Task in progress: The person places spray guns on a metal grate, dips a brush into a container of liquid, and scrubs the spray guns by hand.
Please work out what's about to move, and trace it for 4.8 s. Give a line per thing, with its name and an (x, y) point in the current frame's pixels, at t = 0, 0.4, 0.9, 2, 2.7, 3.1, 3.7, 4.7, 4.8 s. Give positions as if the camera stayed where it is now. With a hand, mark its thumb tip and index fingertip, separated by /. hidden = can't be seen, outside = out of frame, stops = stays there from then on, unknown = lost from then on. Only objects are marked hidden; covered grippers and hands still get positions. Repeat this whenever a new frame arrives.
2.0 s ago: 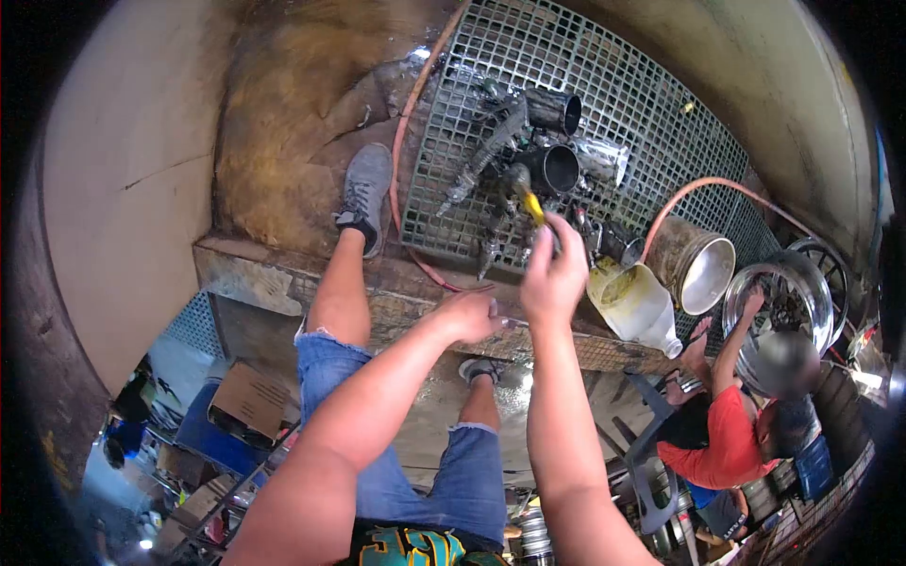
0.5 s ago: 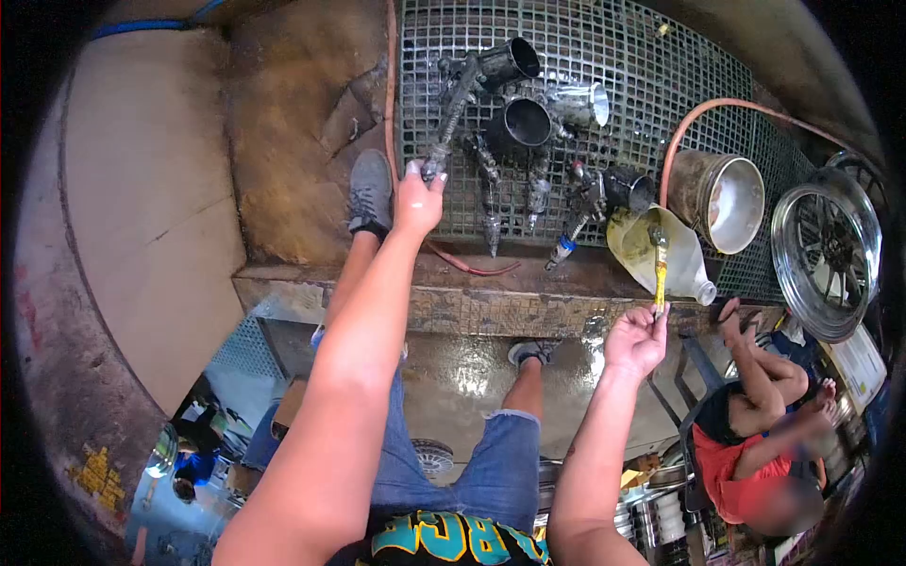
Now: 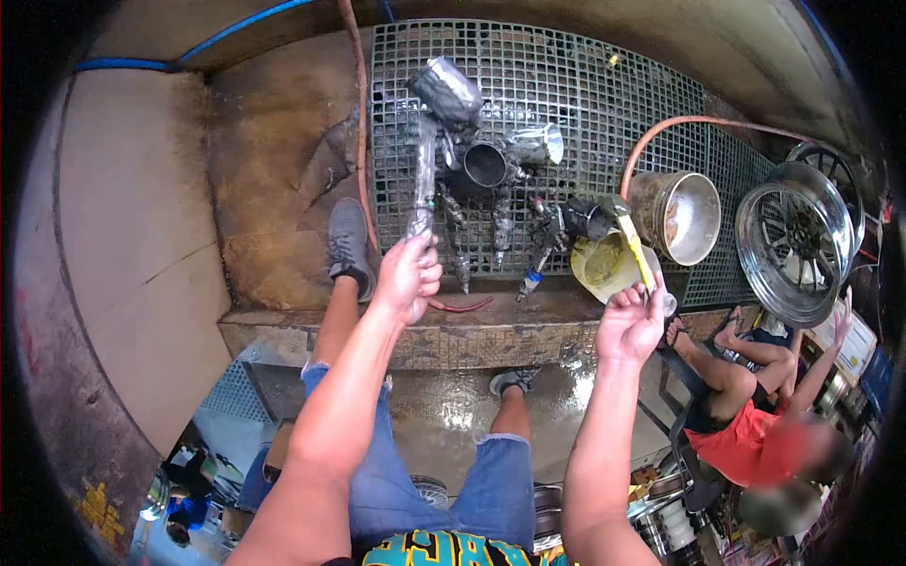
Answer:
yellow-handled paintbrush: (638, 252) (492, 148) (419, 124) (460, 109) (609, 281) (605, 272) (579, 106) (589, 125) (582, 138)
metal spray gun with dark cup: (429, 127) (428, 118) (383, 92) (447, 78) (509, 87) (528, 97) (519, 101) (484, 94) (479, 92)
left hand: (424, 238)/(432, 243) (449, 231)/(440, 238) (438, 212)/(427, 216) (456, 213)/(448, 211) (461, 222)/(462, 213) (474, 232)/(475, 225) (481, 235)/(476, 230) (465, 234)/(462, 228) (465, 230)/(464, 224)
right hand: (663, 294)/(657, 274) (528, 171)/(526, 152) (440, 162)/(430, 136) (476, 145)/(472, 121) (611, 296)/(615, 290) (617, 292)/(613, 286) (626, 142)/(616, 126) (643, 155)/(625, 146) (629, 167)/(619, 158)

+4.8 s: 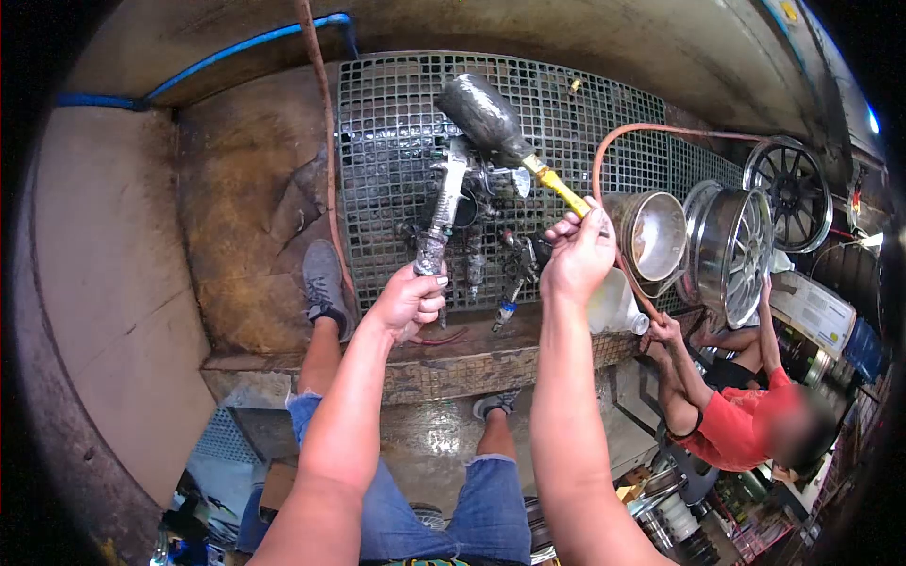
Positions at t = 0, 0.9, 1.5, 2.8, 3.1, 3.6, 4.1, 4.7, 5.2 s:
yellow-handled paintbrush: (552, 181) (533, 182) (593, 264) (496, 185) (488, 213) (593, 206) (629, 283) (566, 295) (610, 273)
metal spray gun with dark cup: (457, 156) (472, 153) (471, 151) (476, 167) (461, 164) (479, 168) (466, 186) (477, 202) (467, 196)
left hand: (443, 279)/(441, 273) (458, 275)/(459, 265) (456, 275)/(455, 268) (452, 281)/(445, 280) (435, 273)/(426, 276) (425, 269)/(415, 266) (407, 272)/(397, 264) (413, 292)/(401, 274) (431, 289)/(409, 276)
right hand: (598, 208)/(588, 198) (545, 208)/(547, 191) (592, 304)/(599, 285) (503, 216)/(509, 197) (500, 239)/(505, 221) (624, 242)/(625, 225) (645, 310)/(647, 297) (577, 303)/(576, 300) (643, 309)/(639, 295)

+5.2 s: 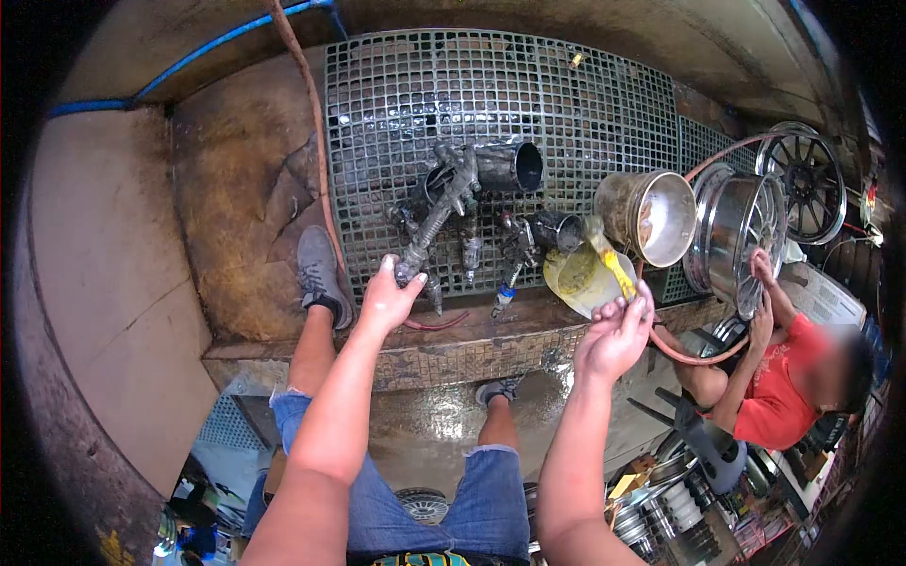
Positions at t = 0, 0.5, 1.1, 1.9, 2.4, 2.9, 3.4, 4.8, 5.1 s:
yellow-handled paintbrush: (612, 262) (527, 171) (560, 172) (563, 187) (574, 192) (546, 191) (595, 298) (517, 165) (544, 168)
metal spray gun with dark cup: (459, 177) (460, 177) (461, 179) (460, 177) (459, 177) (460, 175) (457, 177) (464, 201) (466, 200)
left hand: (421, 276)/(399, 262) (416, 277)/(394, 261) (411, 279)/(395, 267) (412, 279)/(393, 267) (414, 280)/(395, 265) (415, 280)/(391, 265) (426, 277)/(416, 267) (391, 287)/(375, 268) (390, 286)/(374, 270)
right hand: (647, 303)/(643, 287) (540, 166)/(537, 158) (587, 174)/(581, 167) (595, 186)/(593, 185) (616, 202)/(608, 203) (577, 220)/(573, 200) (599, 323)/(609, 305) (575, 166)/(561, 164) (595, 161)/(580, 163)

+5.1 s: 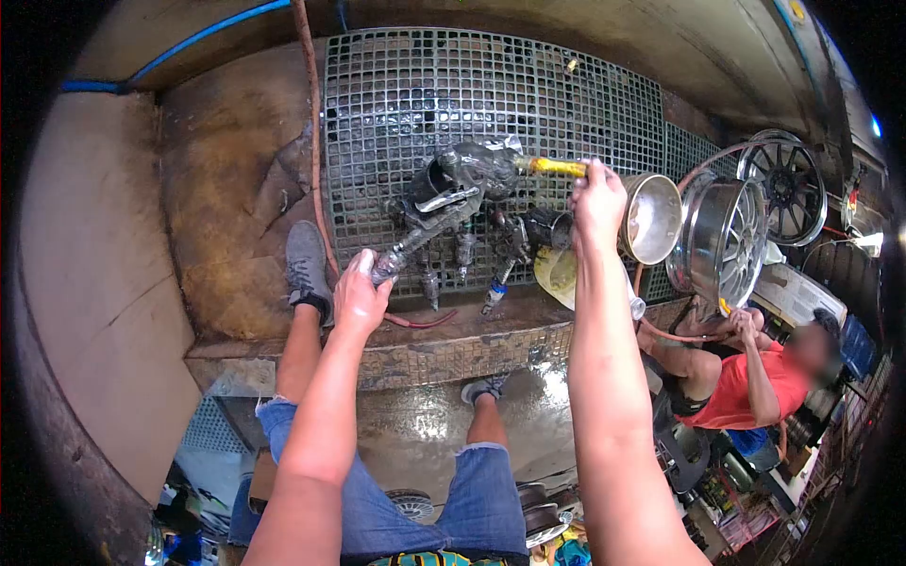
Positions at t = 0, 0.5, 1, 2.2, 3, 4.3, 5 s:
yellow-handled paintbrush: (545, 166) (524, 131) (494, 135) (504, 214) (586, 286) (528, 126) (486, 145)
metal spray gun with dark cup: (467, 195) (466, 199) (465, 195) (444, 180) (449, 182) (470, 200) (468, 201)
left hand: (389, 279)/(374, 263) (387, 279)/(375, 261) (383, 275)/(373, 259) (395, 277)/(379, 263) (419, 280)/(404, 272) (372, 278)/(368, 248) (368, 275)/(365, 246)
right hand: (594, 161)/(580, 163) (561, 107)/(557, 125) (533, 103)/(536, 115) (526, 235)/(527, 223) (582, 301)/(591, 291) (565, 120)/(561, 124) (501, 116)/(510, 115)

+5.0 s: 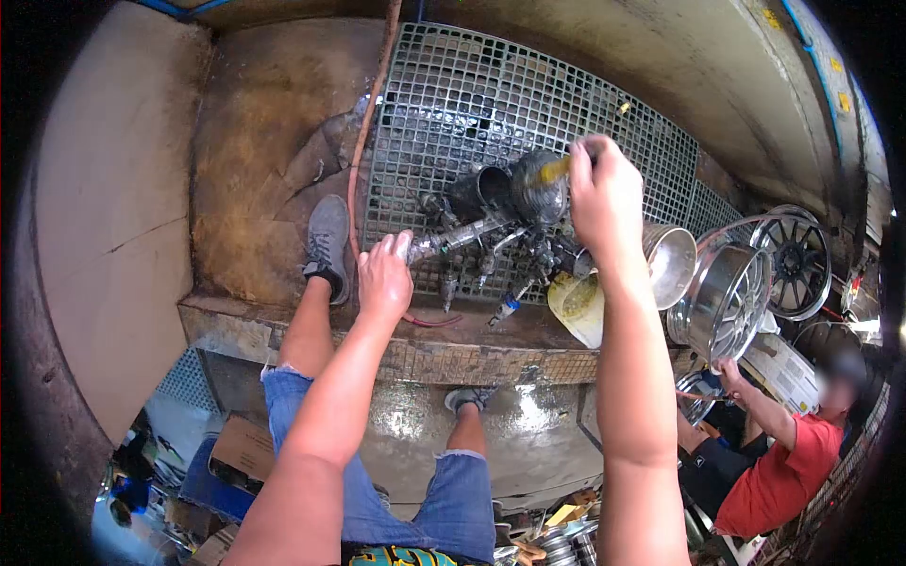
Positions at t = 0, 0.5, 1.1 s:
yellow-handled paintbrush: (555, 170) (562, 187) (490, 249)
right hand: (576, 147)/(582, 149) (598, 194)/(598, 190) (507, 267)/(510, 256)

